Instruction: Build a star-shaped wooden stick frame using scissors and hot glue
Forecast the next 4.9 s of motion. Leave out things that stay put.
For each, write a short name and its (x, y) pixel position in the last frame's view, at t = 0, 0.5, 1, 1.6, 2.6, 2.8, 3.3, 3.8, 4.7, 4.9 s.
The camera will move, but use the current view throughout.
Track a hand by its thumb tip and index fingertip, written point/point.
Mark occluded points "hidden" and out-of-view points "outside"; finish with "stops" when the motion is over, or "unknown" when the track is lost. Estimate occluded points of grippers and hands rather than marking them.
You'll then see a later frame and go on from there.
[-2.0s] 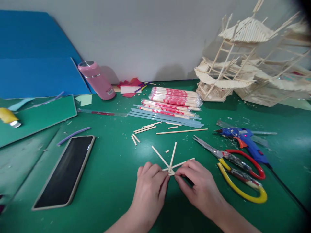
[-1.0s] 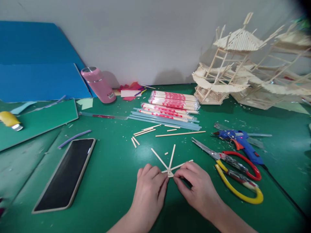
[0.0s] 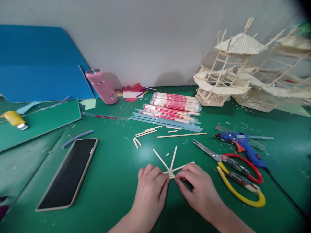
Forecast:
right hand: (179, 179)/(176, 183) (178, 179)/(176, 183) (178, 179)/(176, 182) (178, 179)/(176, 182) (179, 179)/(176, 182) (179, 179)/(176, 182) (179, 179)/(177, 182) (179, 179)/(176, 182) (183, 178)/(178, 178) (190, 175)/(185, 175)

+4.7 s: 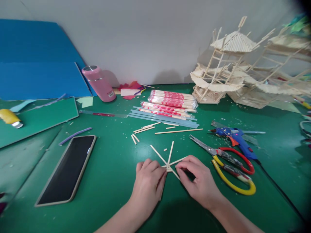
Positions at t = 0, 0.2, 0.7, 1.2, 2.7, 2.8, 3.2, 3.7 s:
red and yellow scissors: (223, 159) (223, 159) (223, 159) (223, 159) (223, 170) (211, 180) (202, 185) (201, 185)
short wooden stick piece: (170, 170) (170, 170) (170, 170) (169, 170) (170, 158) (170, 161) (168, 167) (170, 170)
left hand: (165, 172)/(169, 175) (165, 172)/(169, 175) (166, 171)/(169, 176) (165, 175)/(169, 174) (171, 157)/(169, 165) (170, 163)/(170, 167) (170, 171)/(169, 171) (171, 174)/(171, 173)
right hand: (179, 171)/(175, 171) (186, 168)/(182, 168) (177, 172)/(171, 170) (175, 171)/(171, 172) (217, 181)/(217, 159) (209, 192)/(202, 165) (205, 196)/(196, 168) (201, 191)/(194, 177)

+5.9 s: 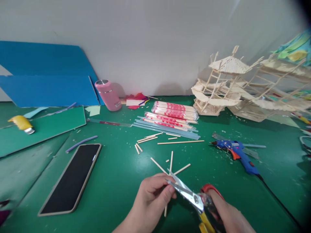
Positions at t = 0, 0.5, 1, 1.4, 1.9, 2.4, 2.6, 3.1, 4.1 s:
red and yellow scissors: hidden hidden hidden (209, 213) (210, 214) (211, 215) (211, 216) (205, 205) hidden
short wooden stick piece: (173, 184) (173, 186) (174, 187) (177, 194) (176, 191) (177, 195) (176, 192) (174, 187) hidden
left hand: (177, 186)/(181, 197) (179, 201)/(184, 208) (177, 189)/(182, 198) (178, 197)/(185, 206) (179, 195)/(186, 205) (179, 198)/(182, 210) (181, 204)/(184, 218) (176, 189)/(182, 197) (181, 196)/(183, 211)

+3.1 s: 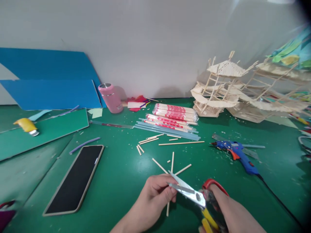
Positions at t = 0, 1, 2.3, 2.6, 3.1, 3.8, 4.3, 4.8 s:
red and yellow scissors: (207, 205) hidden (209, 207) (208, 209) (208, 207) (224, 171) stops
left hand: (178, 187)/(184, 195) (183, 194)/(185, 208) (178, 190)/(181, 189) (179, 190)/(182, 192) (180, 189)/(182, 200) (178, 184)/(182, 190) (175, 192)/(177, 203) (170, 188)/(170, 195)

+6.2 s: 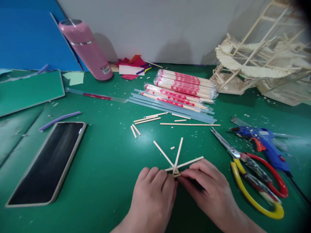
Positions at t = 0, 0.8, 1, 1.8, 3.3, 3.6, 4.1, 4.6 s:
red and yellow scissors: (246, 167) (246, 167) (246, 167) (246, 167) (246, 167) (246, 167) (248, 199) (216, 206)
short wooden stick piece: (177, 175) (177, 174) (177, 175) (178, 175) hidden (173, 178) (175, 181) (176, 191)
left hand: (173, 179)/(173, 188) (173, 179)/(177, 181) (174, 178)/(177, 182) (173, 177)/(176, 182) (184, 200)/(193, 200) (174, 185)/(176, 190) (176, 184)/(180, 191) (179, 199)/(179, 196)
right hand: (184, 177)/(180, 177) (185, 177)/(181, 177) (185, 177)/(181, 176) (187, 178)/(180, 177) (240, 189)/(234, 178) (261, 187)/(258, 167) (234, 210)/(238, 186) (217, 226)/(213, 188)

